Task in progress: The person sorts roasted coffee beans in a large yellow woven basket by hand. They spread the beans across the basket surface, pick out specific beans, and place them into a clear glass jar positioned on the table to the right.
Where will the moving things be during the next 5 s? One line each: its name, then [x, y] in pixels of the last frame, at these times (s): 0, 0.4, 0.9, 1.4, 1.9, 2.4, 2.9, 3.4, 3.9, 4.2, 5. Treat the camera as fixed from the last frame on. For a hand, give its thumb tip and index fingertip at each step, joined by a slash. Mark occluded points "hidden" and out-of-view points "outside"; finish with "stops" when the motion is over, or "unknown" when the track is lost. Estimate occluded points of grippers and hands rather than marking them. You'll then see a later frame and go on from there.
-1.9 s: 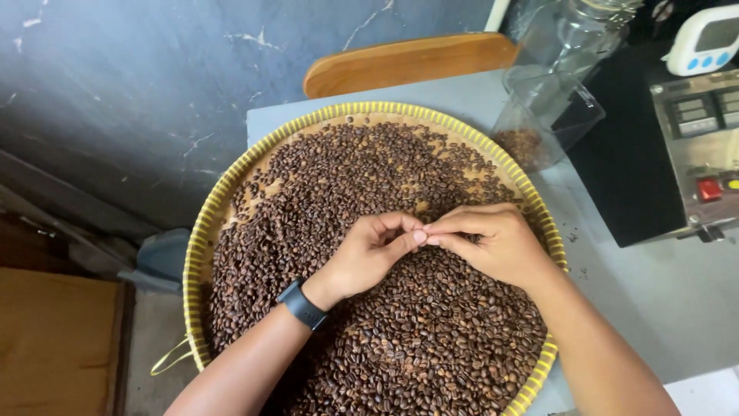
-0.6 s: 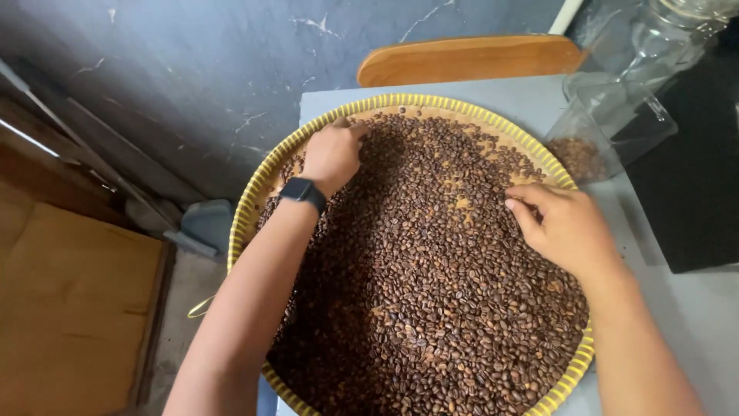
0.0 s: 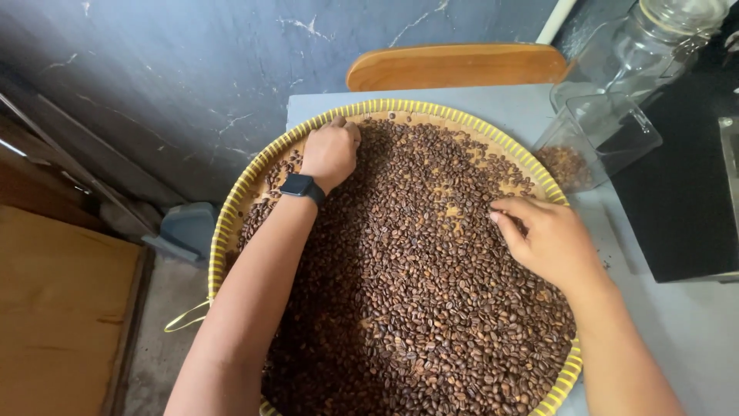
left hand: [355, 140]/[352, 142] [351, 140]/[351, 139] [355, 145]/[352, 145] [378, 153]/[375, 148] [492, 210]/[494, 207] [493, 241]/[493, 237] [400, 273]/[401, 261] [350, 232]/[306, 175] [480, 223]/[450, 155] [537, 328]/[537, 238] [407, 344]/[406, 258]
right hand: [498, 214]/[492, 206] [496, 216]/[489, 208] [493, 220]/[486, 211] [487, 221]/[480, 213] [496, 216]/[492, 201] [636, 138]/[633, 140] [552, 181]/[547, 181] [522, 195]/[518, 190] [522, 198]/[517, 190] [523, 198]/[516, 190] [517, 201]/[511, 194]

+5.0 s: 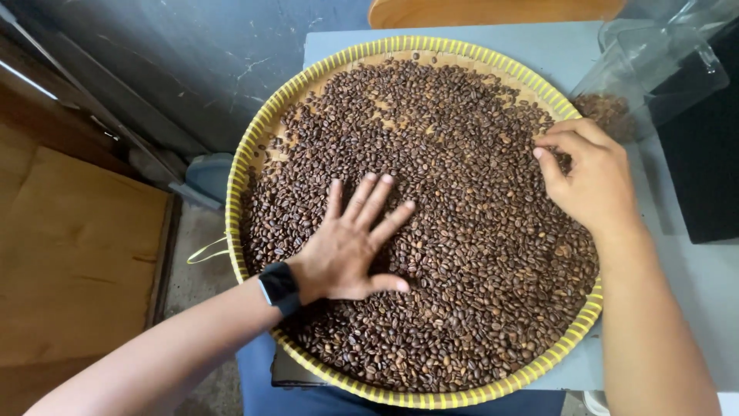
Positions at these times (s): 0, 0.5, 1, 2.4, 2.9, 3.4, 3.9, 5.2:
pile of roasted coffee beans: [421, 222] [423, 222] [425, 217] [431, 219] [417, 223] [417, 207] [411, 212] [413, 219]
left hand: [414, 289]/[418, 204] [351, 222]/[319, 147] [387, 155]/[350, 92] [375, 273]/[351, 194] [408, 174]/[375, 102] [535, 241]/[524, 162] [413, 256]/[391, 186] [357, 286]/[345, 236]
right hand: [543, 150]/[536, 143] [541, 152]/[535, 148] [537, 160]/[533, 155] [539, 167]/[534, 160] [531, 167]/[528, 160] [536, 165]/[530, 158] [542, 164]/[538, 157] [564, 164]/[567, 162]

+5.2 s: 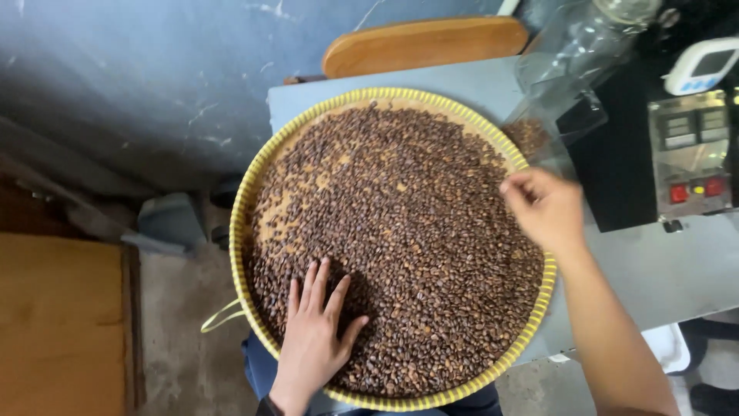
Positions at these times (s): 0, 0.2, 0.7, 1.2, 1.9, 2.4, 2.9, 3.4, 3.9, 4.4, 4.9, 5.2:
left hand: [367, 316]/[347, 275] [366, 316]/[348, 275] [364, 314]/[342, 271] [362, 313]/[341, 270] [361, 308]/[348, 270] [368, 309]/[353, 271] [367, 313]/[349, 274] [366, 312]/[350, 274] [365, 312]/[347, 272] [456, 367]/[466, 312] [531, 256]/[503, 200] [504, 182]/[470, 137]
right hand: [506, 186]/[508, 185] [573, 123]/[573, 125] [581, 111]/[580, 101] [578, 106]/[575, 102] [573, 355]/[560, 358] [496, 229]/[486, 209] [474, 178]/[469, 166] [484, 165]/[478, 163] [565, 127]/[571, 108] [549, 251]/[540, 241] [534, 249]/[531, 240] [527, 251]/[526, 245]

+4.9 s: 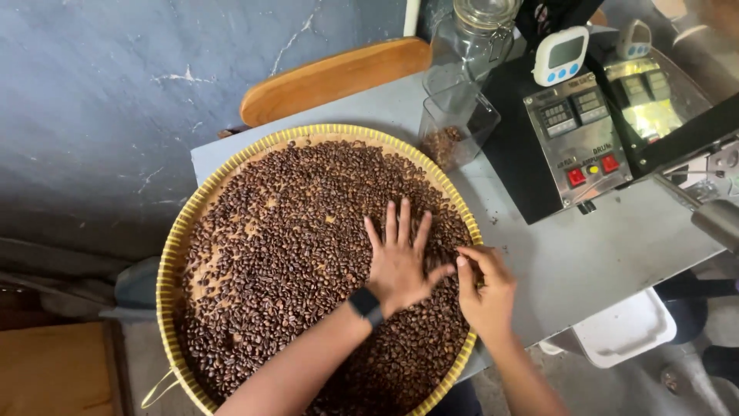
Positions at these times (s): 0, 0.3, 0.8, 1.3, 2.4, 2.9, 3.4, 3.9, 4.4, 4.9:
pile of roasted coffee beans: [327, 283] [326, 283] [334, 283] [346, 280] [328, 277] [335, 281] [338, 281] [345, 280] [336, 281] [332, 283]
left hand: [458, 264]/[427, 213] [423, 196]/[386, 158] [316, 220]/[283, 176] [280, 249]/[238, 202] [436, 341]/[443, 272] [449, 271]/[436, 220] [344, 311]/[312, 250] [326, 226]/[291, 173] [412, 356]/[416, 276] [328, 364]/[297, 319]

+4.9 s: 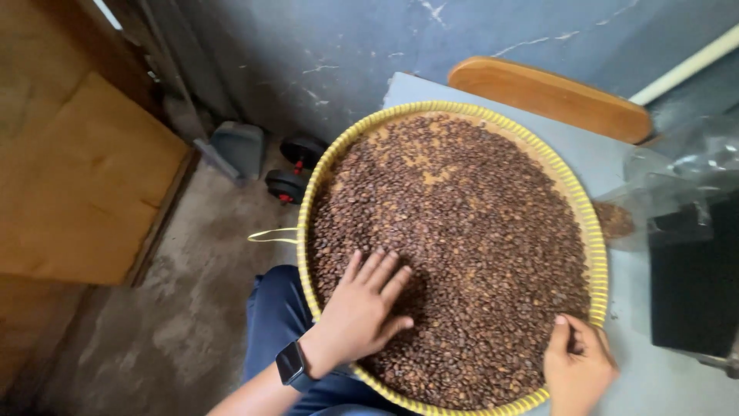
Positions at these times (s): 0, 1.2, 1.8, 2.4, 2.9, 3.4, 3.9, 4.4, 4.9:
pile of roasted coffee beans: [450, 260] [447, 251] [458, 253] [453, 255] [436, 249] [447, 254] stops
left hand: [413, 321]/[409, 267] [378, 320]/[369, 322] [383, 313]/[371, 317] [385, 310]/[378, 310] [382, 310]/[374, 313] [385, 310]/[378, 309] [382, 305]/[378, 303] stops
right hand: [565, 320]/[565, 318] [343, 247]/[332, 201] [464, 161]/[480, 132] [465, 177]/[481, 142] [360, 270]/[356, 214] [457, 334]/[458, 272] [363, 235]/[357, 188] [473, 214]/[486, 175] [453, 280]/[461, 233]

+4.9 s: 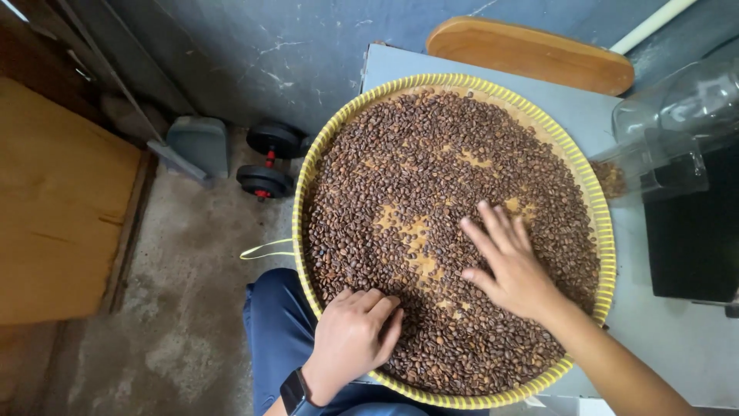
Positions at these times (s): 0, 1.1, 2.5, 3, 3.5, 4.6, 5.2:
right hand: [462, 267]/[464, 216] [444, 267]/[433, 239] [591, 184]/[588, 181] [440, 219]/[427, 207] [455, 220]/[436, 214] [568, 212]/[558, 198] [577, 201]/[571, 200]

